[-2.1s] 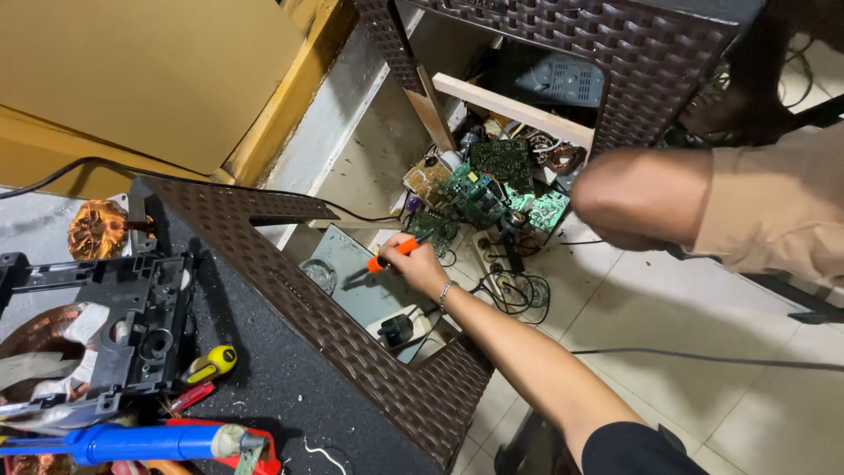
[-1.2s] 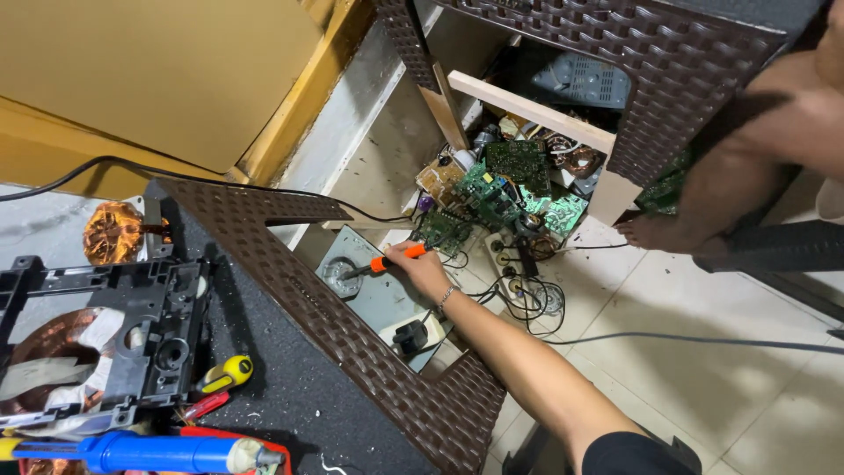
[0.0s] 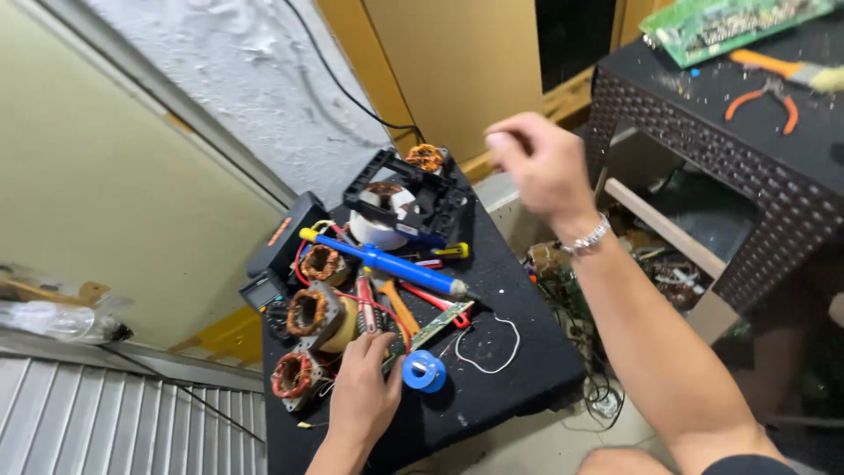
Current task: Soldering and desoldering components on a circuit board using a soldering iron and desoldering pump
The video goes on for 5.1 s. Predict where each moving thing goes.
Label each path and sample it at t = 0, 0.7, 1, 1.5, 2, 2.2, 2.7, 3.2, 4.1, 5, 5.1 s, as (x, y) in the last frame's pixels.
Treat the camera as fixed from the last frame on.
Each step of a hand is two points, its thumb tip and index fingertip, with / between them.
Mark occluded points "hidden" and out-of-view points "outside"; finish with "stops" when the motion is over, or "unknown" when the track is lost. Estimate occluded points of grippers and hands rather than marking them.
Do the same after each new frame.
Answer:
red utility knife: (433, 298) (433, 298) (422, 287) (423, 264) (411, 251) (403, 243) (450, 241) (460, 300) (465, 310) (468, 315) (471, 306)
narrow green circuit board: (435, 327) (435, 327) (435, 327) (448, 338) (455, 341) (453, 344) (431, 314) (423, 318) (432, 307) stops
blue solder wire spool: (423, 371) (416, 381) (392, 395) (395, 390) stops
left hand: (403, 357)/(394, 335) (415, 400)/(407, 369) (393, 367)/(381, 355) (379, 359)/(385, 354) (389, 377)/(392, 359) (386, 383)/(392, 362) (387, 357)/(384, 349) (389, 353)/(387, 347) stops
right hand: (495, 137)/(487, 138) (433, 291)/(437, 292) (436, 298)/(437, 282) (431, 278)/(428, 261) (410, 249)/(391, 223) (415, 220)/(384, 223) (413, 246)/(425, 240) (417, 304)/(414, 281) (412, 320)/(407, 309) (415, 323)/(406, 313) (419, 315)/(412, 306)

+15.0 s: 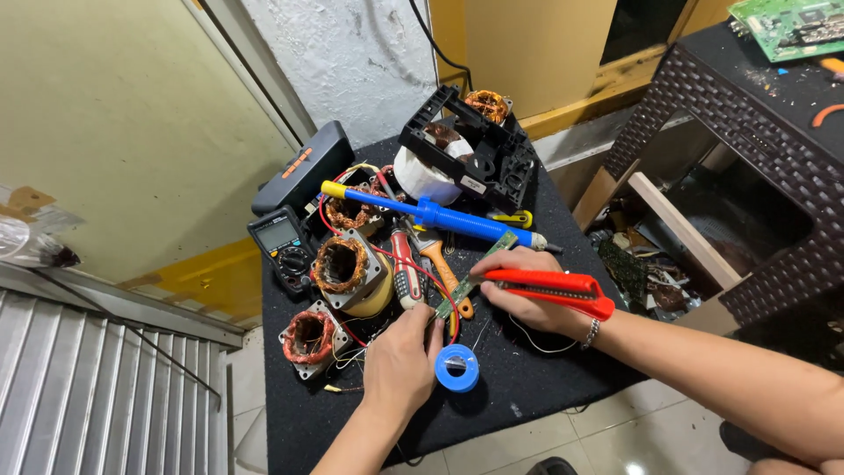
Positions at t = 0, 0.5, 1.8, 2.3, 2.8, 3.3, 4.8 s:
right hand: (483, 285)/(473, 275) (479, 292)/(468, 281) (473, 292)/(465, 279) (475, 301)/(465, 292) (480, 287)/(474, 279) (476, 294)/(468, 285) (483, 286)/(475, 277)

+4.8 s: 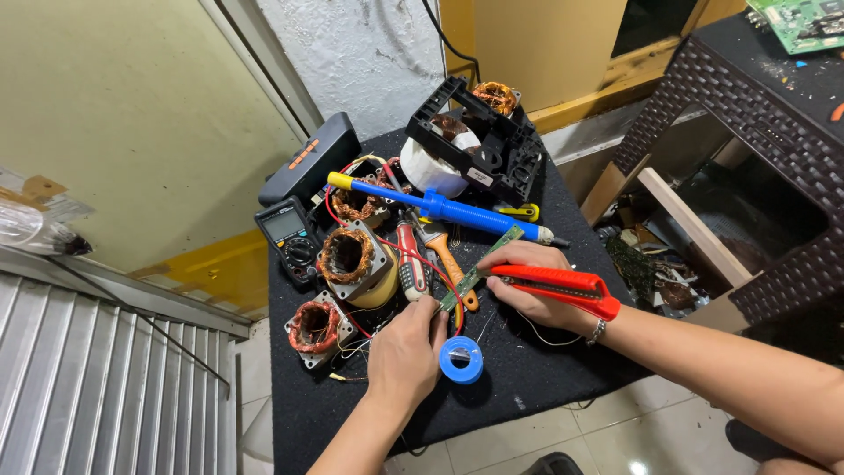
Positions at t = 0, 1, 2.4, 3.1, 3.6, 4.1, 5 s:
red utility knife: (550, 284) (547, 286) (545, 292) (503, 324) (493, 301) (500, 303) (517, 261)
narrow green circuit board: (479, 269) (479, 269) (480, 269) (461, 256) (460, 236) (463, 227) (459, 209)
left hand: (443, 317)/(430, 322) (444, 316)/(430, 323) (445, 317)/(432, 321) (433, 307)/(429, 310) (435, 295)/(438, 289) (442, 283)/(452, 281) (440, 261)/(443, 272)
right hand: (489, 279)/(481, 270) (486, 285)/(477, 275) (485, 287)/(477, 281) (490, 273)/(470, 258) (487, 251)/(487, 231) (488, 263)/(485, 235) (482, 232)/(477, 203)

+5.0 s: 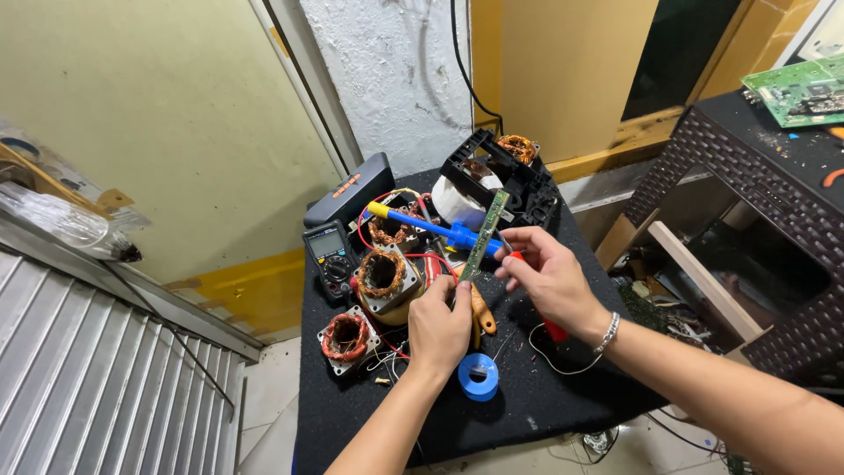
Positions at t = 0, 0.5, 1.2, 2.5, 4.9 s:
red utility knife: (533, 289) (542, 299) (540, 304) hidden (427, 265)
narrow green circuit board: (483, 239) (480, 240) (481, 239) (482, 245) (472, 349)
right hand: (502, 261)/(499, 236) (495, 258)/(492, 266) (496, 264)/(493, 276) (491, 267)/(493, 265) (437, 263)/(428, 231)

